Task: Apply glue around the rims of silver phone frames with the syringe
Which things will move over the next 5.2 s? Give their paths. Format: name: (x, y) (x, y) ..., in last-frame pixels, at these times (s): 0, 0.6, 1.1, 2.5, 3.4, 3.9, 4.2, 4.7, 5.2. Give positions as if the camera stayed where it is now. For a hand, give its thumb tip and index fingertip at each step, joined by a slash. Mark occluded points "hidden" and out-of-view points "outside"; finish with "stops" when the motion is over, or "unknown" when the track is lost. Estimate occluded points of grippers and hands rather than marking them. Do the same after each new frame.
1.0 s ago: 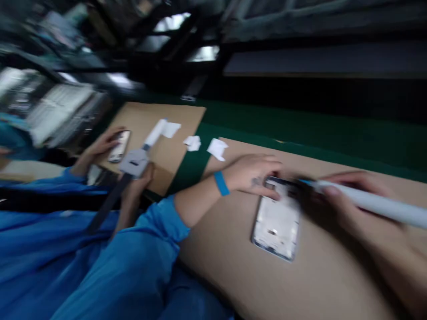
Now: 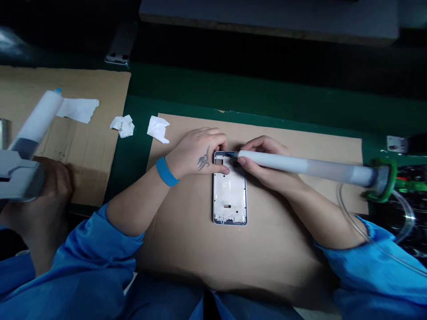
white glue syringe with green clamp: (307, 167) (306, 168) (309, 166) (314, 163) (314, 162) (314, 162) (311, 163) (315, 161) (315, 161)

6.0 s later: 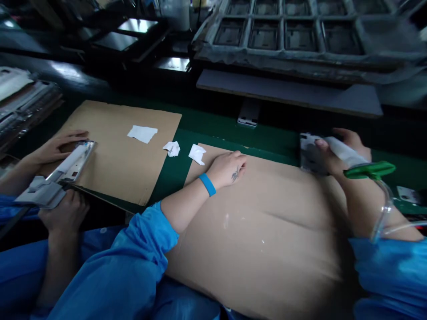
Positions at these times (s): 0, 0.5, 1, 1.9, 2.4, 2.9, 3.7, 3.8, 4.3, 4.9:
white glue syringe with green clamp: (348, 156) (249, 128) (296, 141) (356, 203) (323, 203) (318, 203) (323, 203) (324, 204) (324, 203) (328, 201)
silver phone frame: (312, 153) hidden hidden (370, 152) stops
silver phone frame: (250, 113) (257, 108) (279, 129) (252, 201) (256, 208) stops
left hand: (241, 169)/(243, 170) (238, 166)/(241, 167) (236, 158)/(238, 159) (249, 194)/(249, 174) (249, 196)/(251, 181) stops
right hand: (313, 143)/(321, 131) (242, 122)/(257, 108) (273, 138)/(291, 125) (291, 179)/(276, 174) (265, 183)/(270, 183) (259, 184)/(267, 183) (259, 185)/(268, 186) stops

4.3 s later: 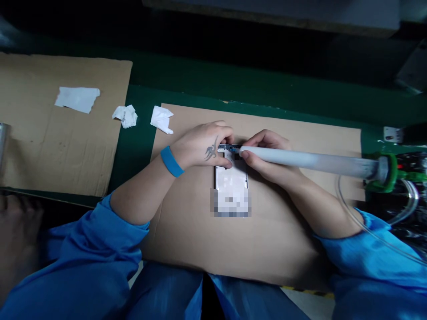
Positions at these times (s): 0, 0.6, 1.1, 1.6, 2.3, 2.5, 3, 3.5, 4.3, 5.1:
white glue syringe with green clamp: (308, 161) (314, 158) (313, 158) (311, 158) (308, 158) (308, 160) (315, 156) (344, 144) (266, 167) outside
silver phone frame: (232, 180) (232, 179) (231, 179) (231, 180) (231, 181) (232, 181) (231, 181) (231, 178) (375, 71) (375, 71)
left hand: (227, 166)/(227, 148) (228, 167)/(227, 147) (229, 167)/(227, 147) (230, 167)/(226, 147) (229, 168)/(227, 147) (229, 168)/(227, 148) (227, 167)/(227, 147) (229, 156)/(226, 138) (206, 119)/(203, 123) (205, 132)/(204, 132)
right hand: (235, 153)/(246, 150) (236, 152)/(249, 150) (237, 151)/(250, 150) (235, 150)/(249, 148) (235, 149)/(247, 146) (234, 151)/(245, 147) (237, 148)/(249, 147) (272, 138)/(266, 139) (239, 146)/(241, 129) outside

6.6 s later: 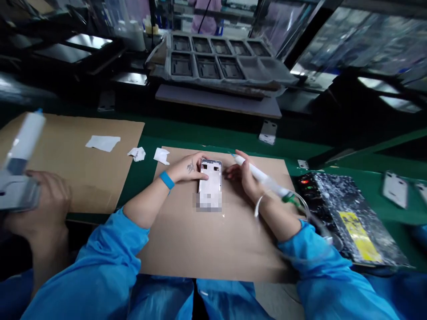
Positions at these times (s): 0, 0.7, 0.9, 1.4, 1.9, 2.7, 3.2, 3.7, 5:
white glue syringe with green clamp: (265, 180) (255, 180) (254, 181) (251, 182) (254, 182) (254, 180) (255, 180) (256, 180) (258, 180)
silver phone frame: (210, 185) (215, 200) stops
left hand: (208, 179)/(208, 162) (213, 187)/(209, 174) stops
right hand: (242, 160)/(233, 155) (217, 175)/(224, 175) (216, 176)/(224, 175) (215, 177)/(222, 175) (215, 178)/(223, 176) (215, 178)/(223, 177) (215, 178)/(224, 177) (217, 177)/(226, 178) (218, 176)/(225, 176)

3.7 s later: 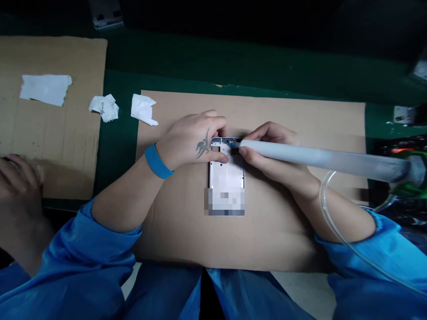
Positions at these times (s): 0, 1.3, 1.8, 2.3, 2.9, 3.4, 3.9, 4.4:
white glue syringe with green clamp: (324, 159) (324, 159) (315, 159) (327, 158) (313, 159) (323, 157) (331, 159) (326, 158)
silver phone frame: (227, 176) (227, 176) (227, 176) (227, 176) (232, 151) (227, 177) (222, 184) (221, 184)
left hand: (226, 160)/(220, 141) (226, 159)/(221, 141) (226, 158)/(222, 140) (226, 160)/(222, 140) (223, 141)/(198, 138) (228, 167)/(223, 141) (222, 168)/(217, 145) (229, 160)/(223, 147)
right hand: (236, 149)/(250, 148) (237, 146)/(249, 144) (233, 148)/(244, 143) (240, 144)/(253, 143) (262, 125)/(271, 102) (237, 156)/(250, 142) (237, 155)/(251, 147) (235, 153)/(250, 147)

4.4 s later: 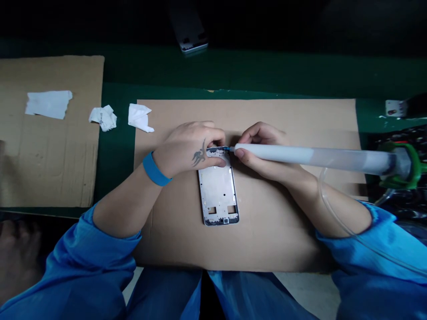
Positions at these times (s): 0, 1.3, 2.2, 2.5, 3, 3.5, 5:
white glue syringe with green clamp: (314, 156) (318, 154) (320, 154) (320, 154) (320, 153) (323, 152) (275, 60)
silver phone frame: (218, 186) (218, 185) (218, 186) (217, 186) (217, 186) (216, 187) (225, 144)
silver phone frame: (189, 29) (189, 29) (189, 29) (189, 29) (189, 29) (189, 29) (278, 37)
left hand: (224, 162)/(218, 150) (224, 162)/(217, 150) (224, 162)/(219, 150) (224, 163)/(219, 150) (224, 163)/(219, 149) (223, 164)/(217, 149) (227, 173)/(208, 157)
right hand: (227, 156)/(243, 148) (226, 156)/(244, 149) (228, 154)/(245, 148) (228, 153)/(244, 147) (228, 152)/(245, 147) (233, 146)/(248, 144) (259, 62)/(297, 31)

